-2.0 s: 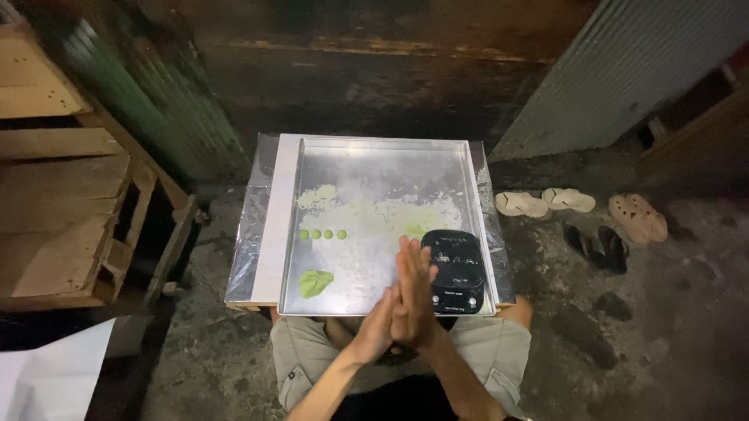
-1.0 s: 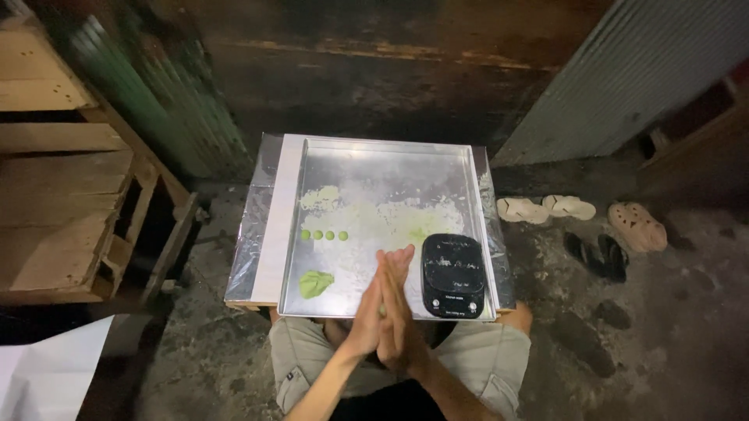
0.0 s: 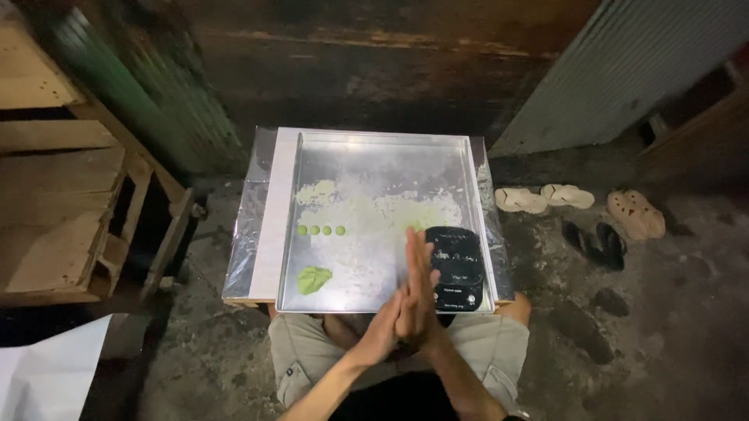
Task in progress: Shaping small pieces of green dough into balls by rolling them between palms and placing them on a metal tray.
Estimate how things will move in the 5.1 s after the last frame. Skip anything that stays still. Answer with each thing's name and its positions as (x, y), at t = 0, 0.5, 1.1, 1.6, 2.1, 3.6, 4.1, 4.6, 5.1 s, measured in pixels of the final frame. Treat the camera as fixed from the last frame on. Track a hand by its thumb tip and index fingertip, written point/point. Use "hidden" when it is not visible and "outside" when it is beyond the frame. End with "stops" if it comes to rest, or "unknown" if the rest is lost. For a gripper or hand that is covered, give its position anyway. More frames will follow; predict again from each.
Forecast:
left hand: (395, 290)/(421, 278) (392, 290)/(415, 263) (395, 293)/(397, 253) (394, 316)/(411, 258) (391, 287)/(415, 262) (391, 317)/(409, 269) (384, 289)/(408, 267) (381, 292)/(403, 264) (394, 294)/(415, 267)
right hand: (406, 292)/(405, 244) (402, 301)/(409, 252) (390, 307)/(400, 257) (394, 289)/(398, 250) (398, 302)/(396, 255) (399, 306)/(398, 255) (412, 301)/(408, 247) (392, 298)/(395, 257) (384, 316)/(386, 272)

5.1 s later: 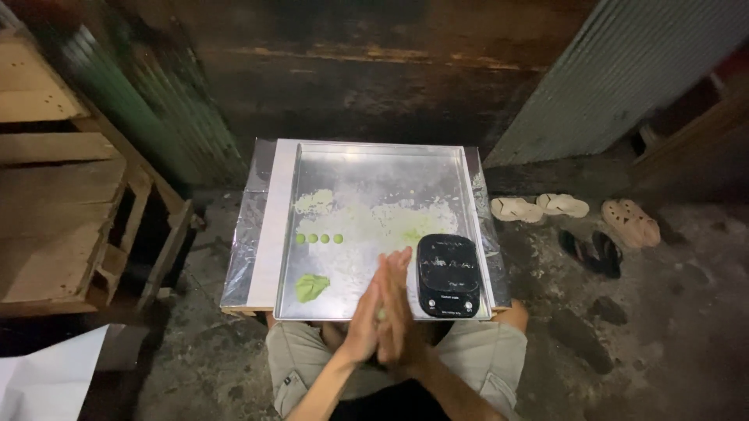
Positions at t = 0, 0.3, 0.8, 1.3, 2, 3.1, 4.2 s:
left hand: (392, 298)/(414, 271) (386, 293)/(408, 269) (394, 301)/(415, 276) (382, 286)/(398, 253) (384, 291)/(406, 267) (400, 315)/(402, 273) (380, 286)/(405, 263)
right hand: (383, 320)/(385, 275) (395, 309)/(400, 260) (392, 308)/(395, 260) (400, 306)/(402, 255) (397, 300)/(397, 258) (396, 302)/(396, 260) (391, 315)/(385, 267)

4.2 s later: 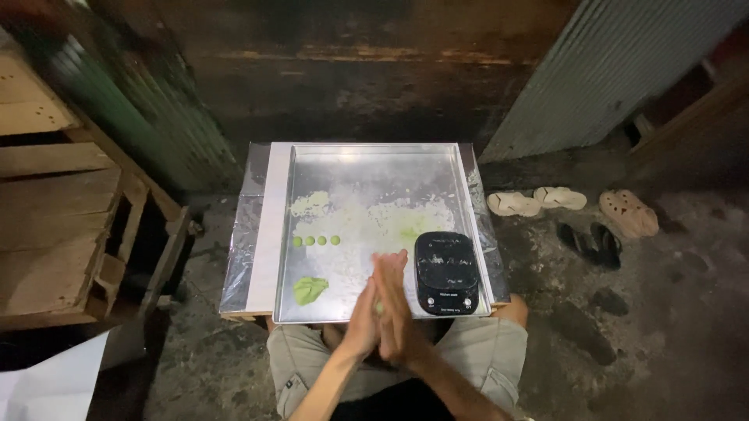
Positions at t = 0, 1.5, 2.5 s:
left hand: (375, 282)/(400, 258) (380, 302)/(412, 291) (387, 294)/(407, 269)
right hand: (386, 311)/(380, 263) (393, 301)/(383, 267) (399, 295)/(402, 253)

